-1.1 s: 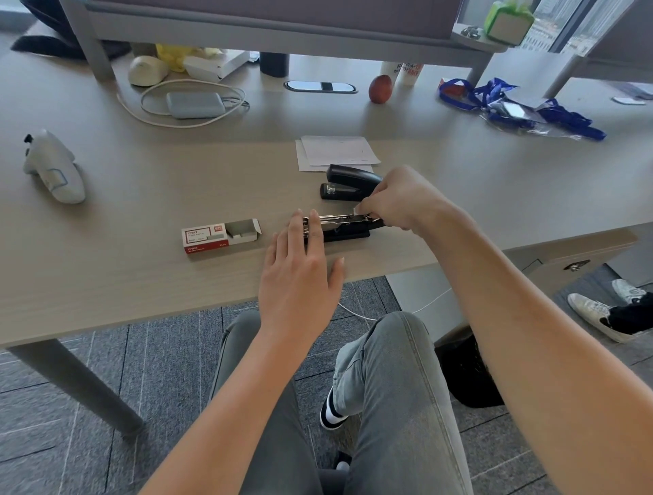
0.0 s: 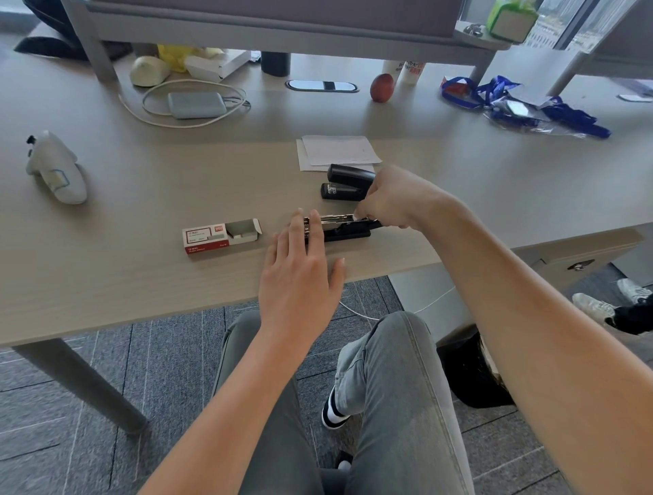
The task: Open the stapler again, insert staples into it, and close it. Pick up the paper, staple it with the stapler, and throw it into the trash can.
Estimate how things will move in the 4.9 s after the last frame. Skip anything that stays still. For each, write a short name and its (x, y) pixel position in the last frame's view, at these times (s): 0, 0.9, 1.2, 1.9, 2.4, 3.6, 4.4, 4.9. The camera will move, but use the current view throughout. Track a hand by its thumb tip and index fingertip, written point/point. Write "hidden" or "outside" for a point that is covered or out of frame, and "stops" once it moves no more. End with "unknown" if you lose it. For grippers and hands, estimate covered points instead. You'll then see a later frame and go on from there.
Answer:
black stapler: (347, 228) (342, 227) (335, 227) (335, 227) (359, 221) (361, 217) (389, 209) (387, 212)
white sheet of paper with staple marks: (341, 150) (341, 150) (341, 150) (341, 150) (341, 150) (341, 150) (354, 145) (354, 147)
left hand: (337, 258)/(307, 215) (330, 264)/(293, 231) (331, 263)/(291, 231) (332, 263)/(292, 228) (346, 249)/(315, 203) (347, 237)/(333, 183) (352, 168)/(350, 142) (341, 155)/(341, 156)
right hand: (358, 215)/(375, 212) (364, 219)/(348, 220) (341, 225)/(320, 220) (337, 229)/(317, 216) (410, 214)/(412, 217) (362, 222)/(358, 203) (399, 222)/(393, 205) (381, 223)/(392, 211)

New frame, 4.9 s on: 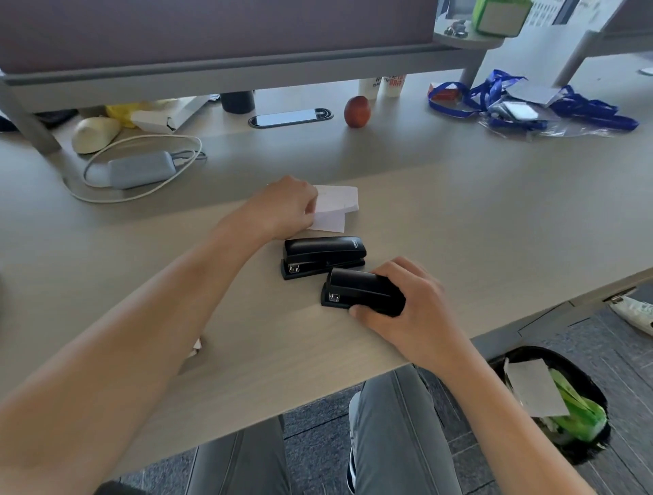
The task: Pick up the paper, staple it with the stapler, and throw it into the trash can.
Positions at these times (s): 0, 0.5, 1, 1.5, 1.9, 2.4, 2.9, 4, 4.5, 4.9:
black stapler: (361, 292) (395, 264) (442, 303) (427, 314) (422, 305) (398, 299) (382, 287) (300, 261) stops
white sheet of paper with staple marks: (321, 200) (368, 184) (401, 252) (376, 285) (372, 274) (333, 285) (294, 254) (465, 302) (588, 369) outside
left hand: (306, 213)/(307, 212) (337, 157)/(350, 159) (371, 216)/(383, 215) (360, 242)/(374, 247) (331, 230)/(325, 226) (312, 300)/(324, 279) (265, 279)/(276, 262) (405, 278)/(418, 281) (507, 318)/(509, 329) (610, 345)/(611, 392)
right hand: (354, 308)/(368, 289) (385, 288)/(401, 275) (469, 309)/(444, 313) (443, 310)/(411, 333) (437, 299)/(406, 323) (403, 293)/(378, 321) (358, 324)/(371, 320) (523, 332)/(525, 321) outside outside

